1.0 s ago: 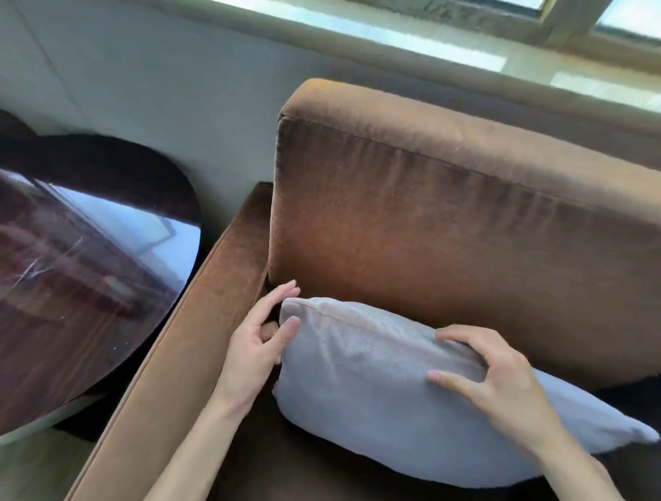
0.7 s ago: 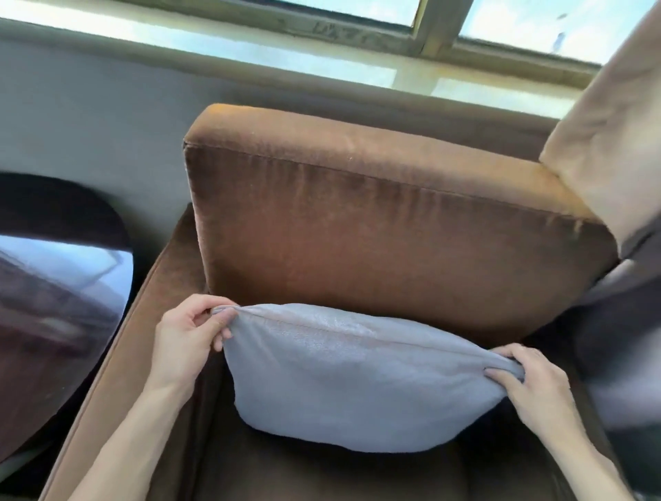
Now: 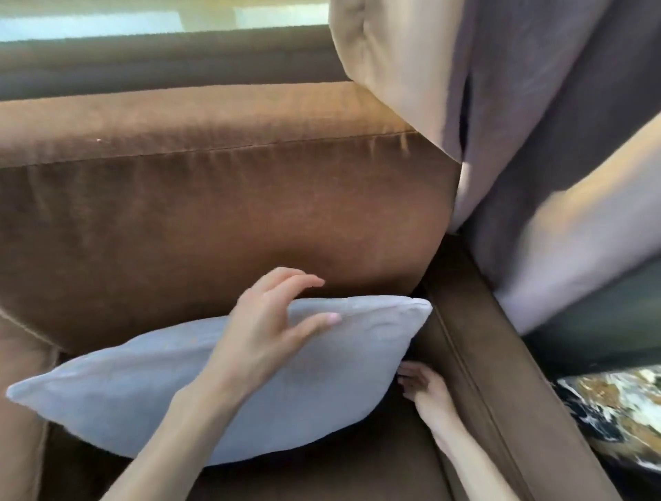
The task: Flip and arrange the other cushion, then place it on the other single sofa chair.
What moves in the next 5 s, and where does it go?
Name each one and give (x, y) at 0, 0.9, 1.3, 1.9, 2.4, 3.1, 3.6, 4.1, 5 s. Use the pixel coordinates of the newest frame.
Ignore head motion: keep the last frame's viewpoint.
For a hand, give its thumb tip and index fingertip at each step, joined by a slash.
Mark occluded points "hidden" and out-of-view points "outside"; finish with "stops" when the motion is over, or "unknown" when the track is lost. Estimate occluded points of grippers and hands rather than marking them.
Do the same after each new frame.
light gray velvet cushion: (243, 382) (240, 384) (251, 385) (260, 374) (261, 376) (255, 390) (270, 368) stops
left hand: (334, 312)/(317, 283) (374, 321)/(370, 308) (256, 409)/(243, 366) (199, 368)/(188, 329) (237, 388)/(229, 353) (257, 433)/(249, 397) (216, 405)/(209, 373) (266, 457)/(271, 472) outside/(269, 481)
right hand: (411, 393)/(396, 370) (398, 404)/(393, 383) (290, 387)/(284, 358) (330, 321)/(329, 284) (282, 370)/(281, 332) (274, 421)/(265, 390) (322, 373)/(320, 337) (266, 446)/(268, 470) (296, 487)/(290, 463)

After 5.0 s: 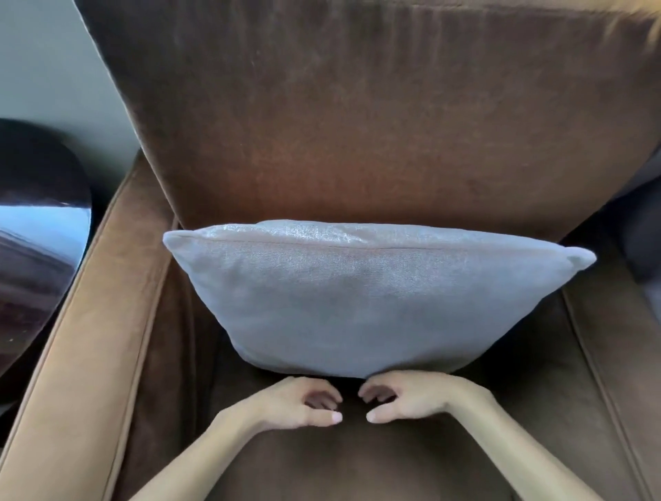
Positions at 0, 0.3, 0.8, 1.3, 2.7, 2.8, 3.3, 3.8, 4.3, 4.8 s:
light gray velvet cushion: (365, 297) (366, 284) (372, 295) (371, 296) (317, 299) (316, 296) (314, 287) (355, 306) (425, 316) (384, 296)
left hand: (339, 420)/(339, 405) (333, 367)/(339, 336) (234, 341)/(236, 333) (204, 232)/(199, 231) (218, 318)/(251, 324) (222, 318)/(257, 326) (178, 261)/(220, 264) (186, 231)/(192, 232) (473, 212)/(467, 205) (545, 248)/(556, 252)
right hand: (371, 417)/(361, 396) (375, 375)/(365, 344) (485, 356)/(476, 338) (531, 255)/(533, 254) (199, 229)/(184, 241) (202, 216)/(180, 228) (409, 255)/(401, 220) (578, 271)/(564, 271) (525, 356)/(526, 332) (458, 359)/(454, 352)

